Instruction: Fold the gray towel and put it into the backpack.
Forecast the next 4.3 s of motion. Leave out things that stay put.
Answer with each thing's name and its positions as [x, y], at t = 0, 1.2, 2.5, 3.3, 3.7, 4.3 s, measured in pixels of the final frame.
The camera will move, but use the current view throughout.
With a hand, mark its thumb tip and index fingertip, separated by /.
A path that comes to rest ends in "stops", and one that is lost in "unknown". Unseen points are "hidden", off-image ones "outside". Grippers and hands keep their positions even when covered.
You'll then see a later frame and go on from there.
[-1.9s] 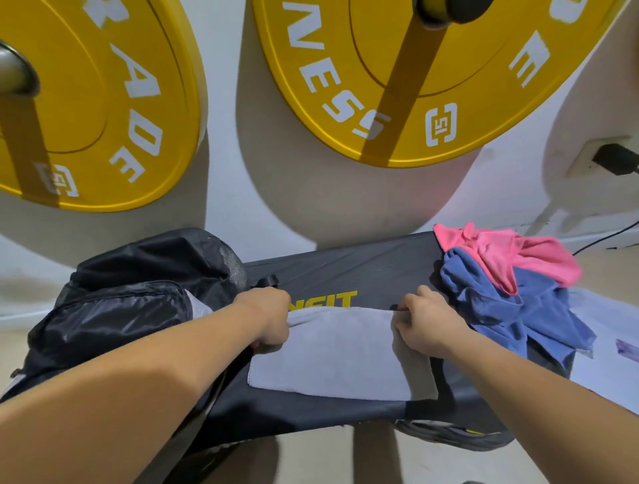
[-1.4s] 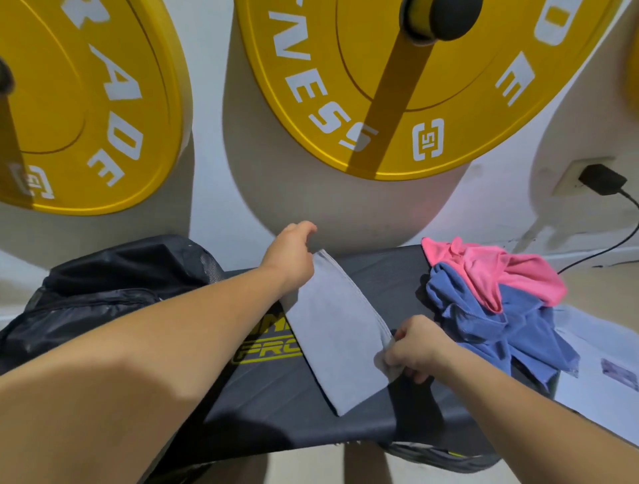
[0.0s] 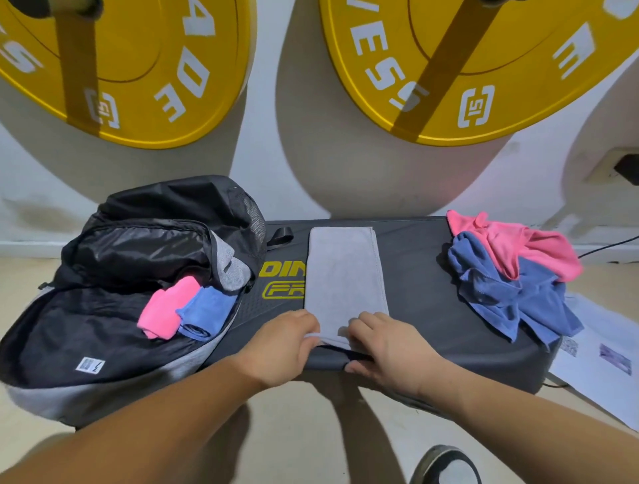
gray towel: [344, 282] [343, 283] [341, 291] [342, 298] [340, 300] [338, 307]
left hand: [317, 335]/[313, 338] [311, 349]/[315, 347] [297, 353]/[311, 344] [305, 349]/[318, 338] [305, 332]/[320, 316] [308, 348]/[316, 333]
right hand: [349, 366]/[353, 341] [367, 344]/[372, 342] [378, 337]/[378, 334] [377, 317]/[380, 321] [371, 332]/[376, 321] [358, 330]/[368, 319]

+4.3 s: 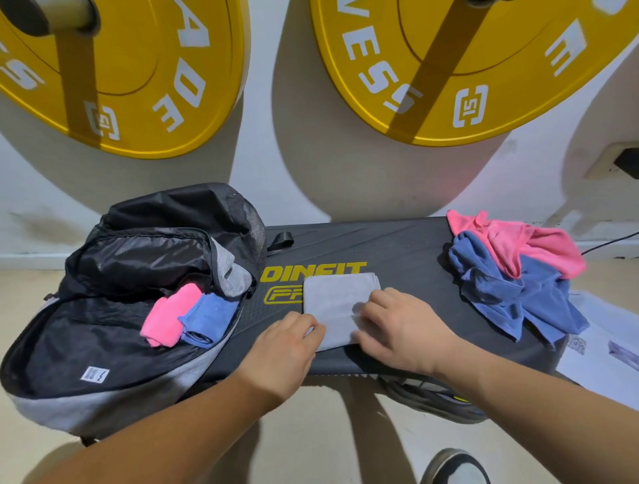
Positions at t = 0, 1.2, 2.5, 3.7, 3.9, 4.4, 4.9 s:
gray towel: [339, 310] [345, 318] [338, 327] [125, 307] [139, 301] [137, 303] [129, 308]
black and gray backpack: [137, 307] [137, 307] [137, 307] [166, 309] [164, 306] [172, 307] [151, 292]
left hand: [311, 353]/[318, 337] [320, 329]/[327, 315] [326, 342]/[327, 309] [114, 325]/[95, 336] [122, 319]/[123, 328] [123, 308]/[120, 306] [289, 283]/[293, 278]
right hand: [360, 334]/[370, 322] [367, 332]/[370, 311] [360, 327]/[350, 306] [192, 268]/[198, 260] [175, 235]/[180, 228] [179, 273]/[183, 251] [310, 272]/[316, 247]

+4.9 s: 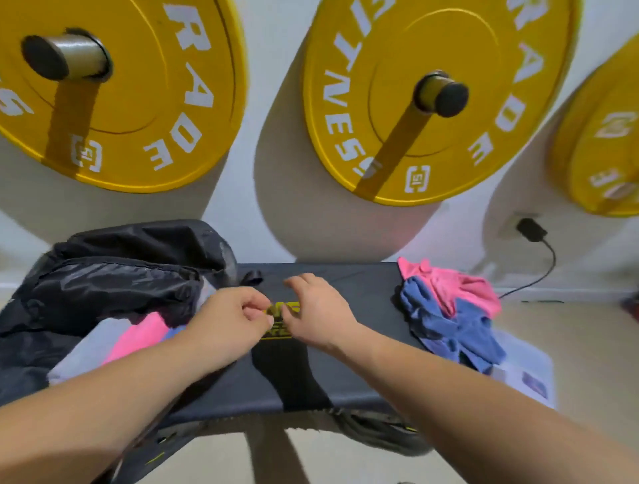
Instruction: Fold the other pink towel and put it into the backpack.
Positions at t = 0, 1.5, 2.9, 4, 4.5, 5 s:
pink towel: [451, 285] [217, 383] [258, 346] [285, 347] [258, 359] [248, 350]
left hand: [266, 318]/[270, 314] [254, 299]/[273, 261] [232, 324]/[181, 317] [213, 316]/[224, 325] [250, 313]/[269, 313] [231, 274]/[235, 278]
right hand: [284, 308]/[289, 285] [274, 228]/[243, 182] [322, 273]/[331, 290] [374, 261]/[377, 280] [278, 288]/[278, 306] [310, 305]/[311, 312]

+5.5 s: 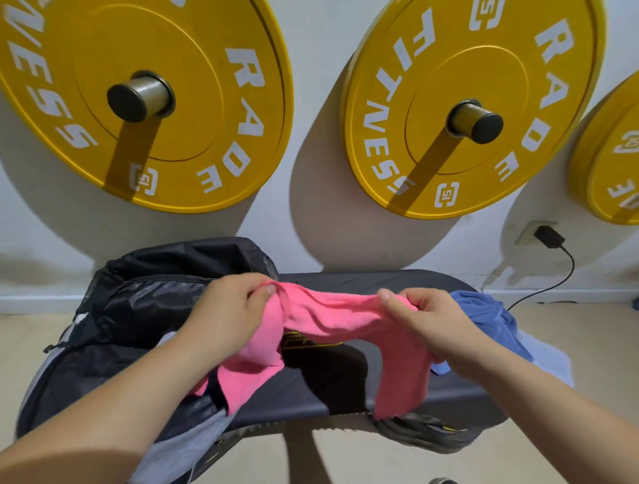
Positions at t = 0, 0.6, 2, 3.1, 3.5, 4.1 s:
pink towel: [329, 319] [343, 358] [337, 365] [296, 331] [317, 358] [311, 345]
left hand: [269, 286]/[279, 291] [335, 300]/[323, 330] [347, 305]/[351, 303] [292, 259]/[295, 267] [315, 276]/[319, 281] [286, 256]/[289, 266]
right hand: [377, 294]/[407, 322] [355, 301]/[355, 309] [350, 295]/[362, 312] [383, 352]/[387, 350] [345, 366]/[337, 319] [383, 368]/[399, 357]

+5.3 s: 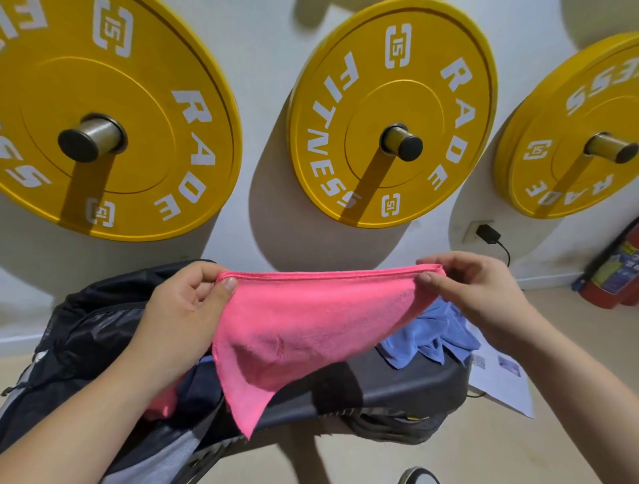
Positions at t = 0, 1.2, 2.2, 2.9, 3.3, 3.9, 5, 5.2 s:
pink towel: [305, 321] [320, 288] [311, 369] [312, 373] [319, 353] [327, 335] [306, 340] [303, 341]
left hand: [234, 280]/[236, 282] [244, 299]/[247, 305] [242, 344]/[250, 340] [256, 361]/[264, 347] [271, 310]/[280, 304] [325, 358]/[306, 330] [279, 397]/[281, 395] [277, 391]/[283, 385]
right hand: [420, 278]/[417, 267] [390, 278]/[396, 281] [363, 333]/[370, 338] [346, 342]/[353, 341] [357, 341]/[359, 336] [361, 346]/[371, 350] [307, 415]/[312, 389] [322, 394]/[315, 380]

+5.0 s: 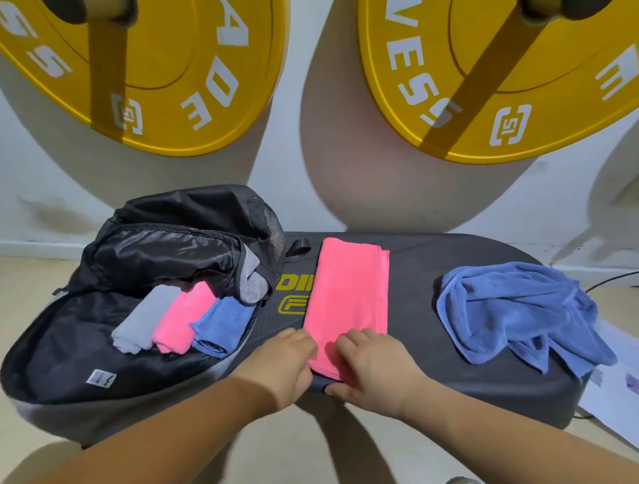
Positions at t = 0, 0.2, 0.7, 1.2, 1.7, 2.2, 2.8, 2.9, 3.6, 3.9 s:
pink towel: [347, 301] [343, 302] [339, 308] [338, 307] [336, 313] [338, 310] [332, 314] [331, 313] [328, 325] [324, 323]
left hand: [302, 363]/[307, 360] [300, 356]/[309, 350] [310, 359]/[307, 366] [305, 348]/[302, 353] [293, 351]/[294, 355] [300, 368]/[311, 366] [297, 350]/[295, 354] [290, 377]/[300, 375] [290, 351]/[289, 355] [306, 383]/[307, 380]
right hand: [334, 394]/[346, 363] [357, 372]/[351, 354] [367, 359]/[363, 361] [360, 370]/[366, 363] [370, 355]/[371, 360] [359, 375]/[365, 361] [365, 348]/[379, 360] [365, 344]/[378, 344] [358, 354]/[356, 352] [357, 351]/[357, 345]

